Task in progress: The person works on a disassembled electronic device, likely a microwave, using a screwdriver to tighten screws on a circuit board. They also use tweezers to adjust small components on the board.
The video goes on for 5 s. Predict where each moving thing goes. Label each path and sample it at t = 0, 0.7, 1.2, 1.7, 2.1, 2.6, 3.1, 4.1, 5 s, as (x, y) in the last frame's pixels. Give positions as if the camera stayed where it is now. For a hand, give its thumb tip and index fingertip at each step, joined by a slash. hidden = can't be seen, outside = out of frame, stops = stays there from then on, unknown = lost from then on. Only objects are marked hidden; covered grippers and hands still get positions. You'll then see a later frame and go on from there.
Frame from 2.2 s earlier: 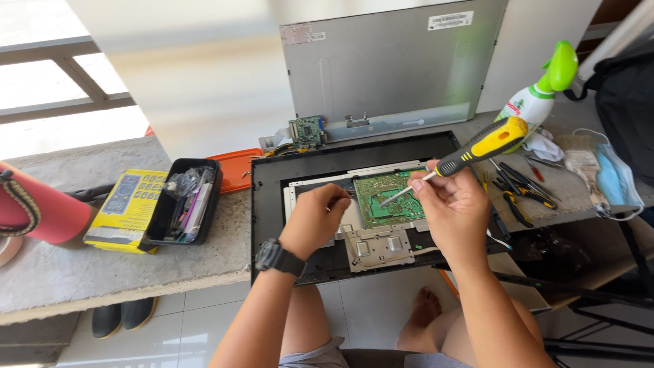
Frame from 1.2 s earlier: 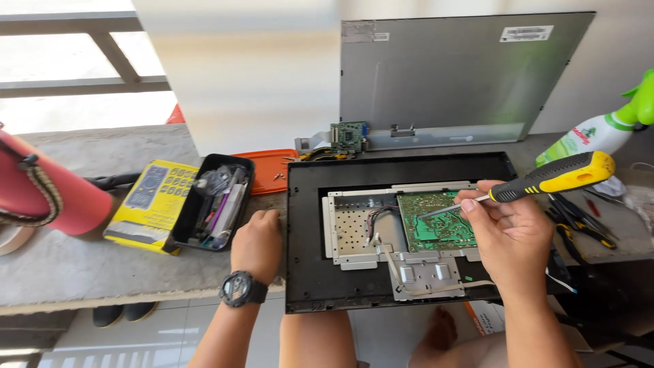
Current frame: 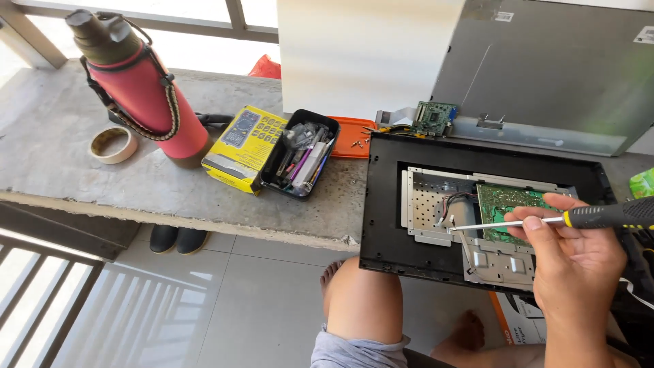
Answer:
yellow and black screwdriver: (585, 218) (536, 206) (532, 210) (536, 211) (543, 213) outside outside (615, 139) outside
left hand: outside/(501, 360) (359, 248)/(362, 239) (351, 155)/(358, 160) (364, 138)/(361, 145) (344, 168)/(352, 172) (434, 163)/(416, 174) (551, 179)/(563, 171) (548, 178)/(550, 176) (546, 176)/(545, 177)
right hand: (530, 218)/(546, 200) (494, 219)/(503, 191) (490, 223)/(498, 195) (496, 222)/(501, 196) (503, 223)/(508, 199) (621, 208)/outside outside (595, 146)/(623, 120) outside/(653, 82)

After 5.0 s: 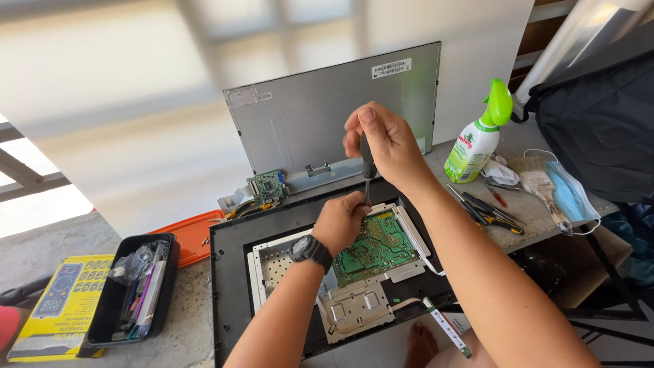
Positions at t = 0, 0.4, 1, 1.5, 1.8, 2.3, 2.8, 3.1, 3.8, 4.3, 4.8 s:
yellow and black screwdriver: (368, 164) (379, 171) (373, 164) (369, 166) (370, 162) (383, 165) (394, 161) (421, 171) (341, 217) (481, 195) (462, 206)
left hand: (366, 204)/(367, 204) (371, 202)/(373, 195) (370, 207)/(371, 203) (370, 208)/(369, 207) (369, 209)/(371, 206) (362, 218)/(365, 212) (363, 219)/(361, 216) (282, 239)/(287, 237) (201, 292)/(206, 293) (264, 251)/(260, 260) (399, 273)/(397, 271)
right hand: (364, 108)/(350, 131) (366, 141)/(375, 106) (368, 190)/(367, 171) (359, 190)/(362, 177) (367, 192)/(367, 171) (373, 193)/(371, 182) (380, 188)/(378, 178) (384, 201)/(383, 190) (316, 255)/(313, 244) (449, 219)/(484, 176) (445, 225)/(468, 193)

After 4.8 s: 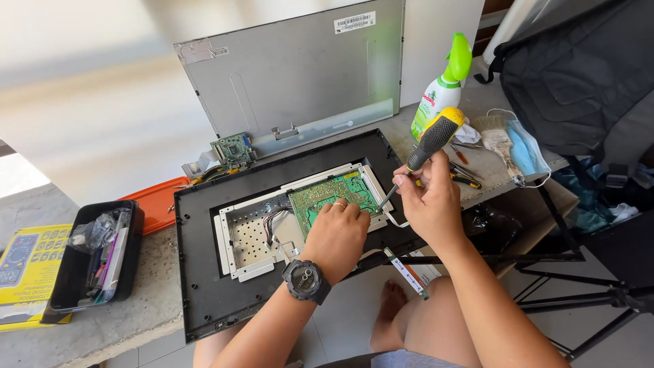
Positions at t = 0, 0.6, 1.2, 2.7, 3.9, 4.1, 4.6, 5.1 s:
yellow and black screwdriver: (419, 157) (396, 178) (390, 165) (398, 157) (404, 164) (407, 159) stops
left hand: (362, 226)/(361, 224) (376, 213)/(372, 207) (378, 210)/(373, 206) (389, 198)/(388, 194) (373, 213)/(371, 212) stops
right hand: (404, 176)/(425, 145) (389, 191)/(389, 154) (382, 183)/(383, 150) (395, 154)/(405, 113) (385, 187)/(383, 171) (386, 188)/(383, 171) (386, 185)/(388, 169) (397, 182)/(394, 169)

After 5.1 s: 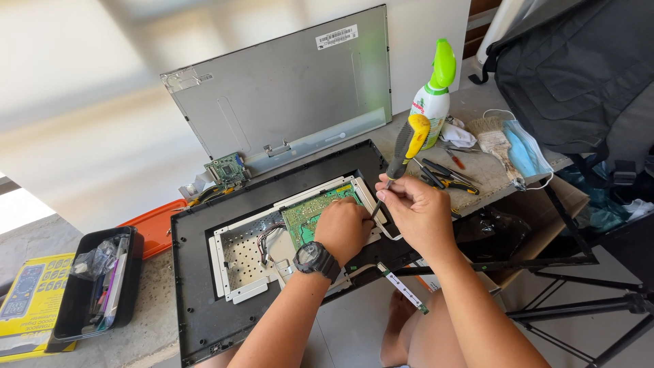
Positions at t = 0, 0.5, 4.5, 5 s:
yellow and black screwdriver: (396, 168) (432, 130) hidden hidden
left hand: (368, 221)/(369, 221) (333, 232)/(335, 233) unknown
right hand: (385, 192)/(381, 179) (432, 163)/(425, 149) outside (370, 314)/(360, 312)

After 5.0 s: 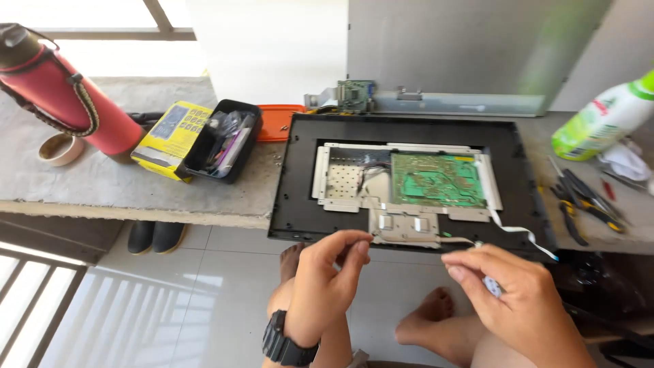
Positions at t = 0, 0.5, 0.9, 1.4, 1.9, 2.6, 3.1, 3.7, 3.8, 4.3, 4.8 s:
black monitor back housing with metal chassis: (406, 181) (406, 181) (406, 181) (406, 181) (406, 181) (406, 181) (396, 173) (394, 215) (394, 222) (392, 236) (395, 238)
large green circuit board: (437, 180) (437, 180) (426, 179) (426, 178) (425, 181) (424, 179) (427, 176) (436, 229) (437, 236) (442, 244) (435, 274)
left hand: (363, 243)/(371, 240) (364, 181)/(362, 193) (384, 182)/(381, 196) (387, 184)/(378, 196) (383, 185)/(377, 192) (388, 181)/(382, 189) (385, 182)/(379, 185) (384, 220)/(387, 223) (384, 223)/(387, 227) (388, 233)/(394, 238) (354, 230)/(361, 224)
right hand: (455, 270)/(446, 263) (470, 173)/(464, 164) (461, 168)/(457, 163) (511, 175)/(509, 168) (491, 196)/(485, 182) (548, 220)/(548, 209) (549, 204)/(542, 204) (551, 299)/(543, 290) (544, 303)/(535, 294) (542, 329)/(535, 320) (539, 325)/(539, 320)

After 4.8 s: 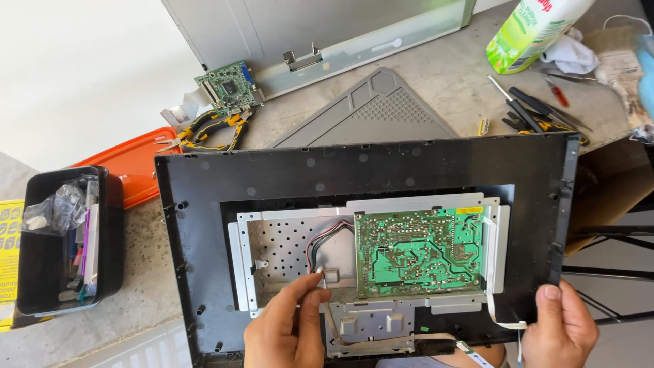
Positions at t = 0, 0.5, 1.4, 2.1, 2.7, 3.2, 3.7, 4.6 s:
black monitor back housing with metal chassis: (366, 254) (368, 253) (343, 256) (346, 253) (347, 248) (347, 248) (359, 246) (362, 244)
large green circuit board: (420, 252) (419, 251) (407, 250) (409, 249) (406, 244) (406, 244) (414, 247) (414, 247)
left hand: (313, 296)/(318, 279) (342, 292)/(342, 263) (347, 248)/(345, 247) (342, 261)/(347, 258) (351, 287)/(353, 271) (355, 293)/(349, 279) (354, 281)/(353, 284) (351, 275)/(339, 293)
right hand: (547, 285)/(544, 275) (547, 285)/(541, 305) (541, 287)/(516, 287) (542, 285)/(517, 288) (540, 280)/(519, 287) (542, 280)/(518, 277) (543, 280)/(527, 280) (545, 280)/(528, 275)

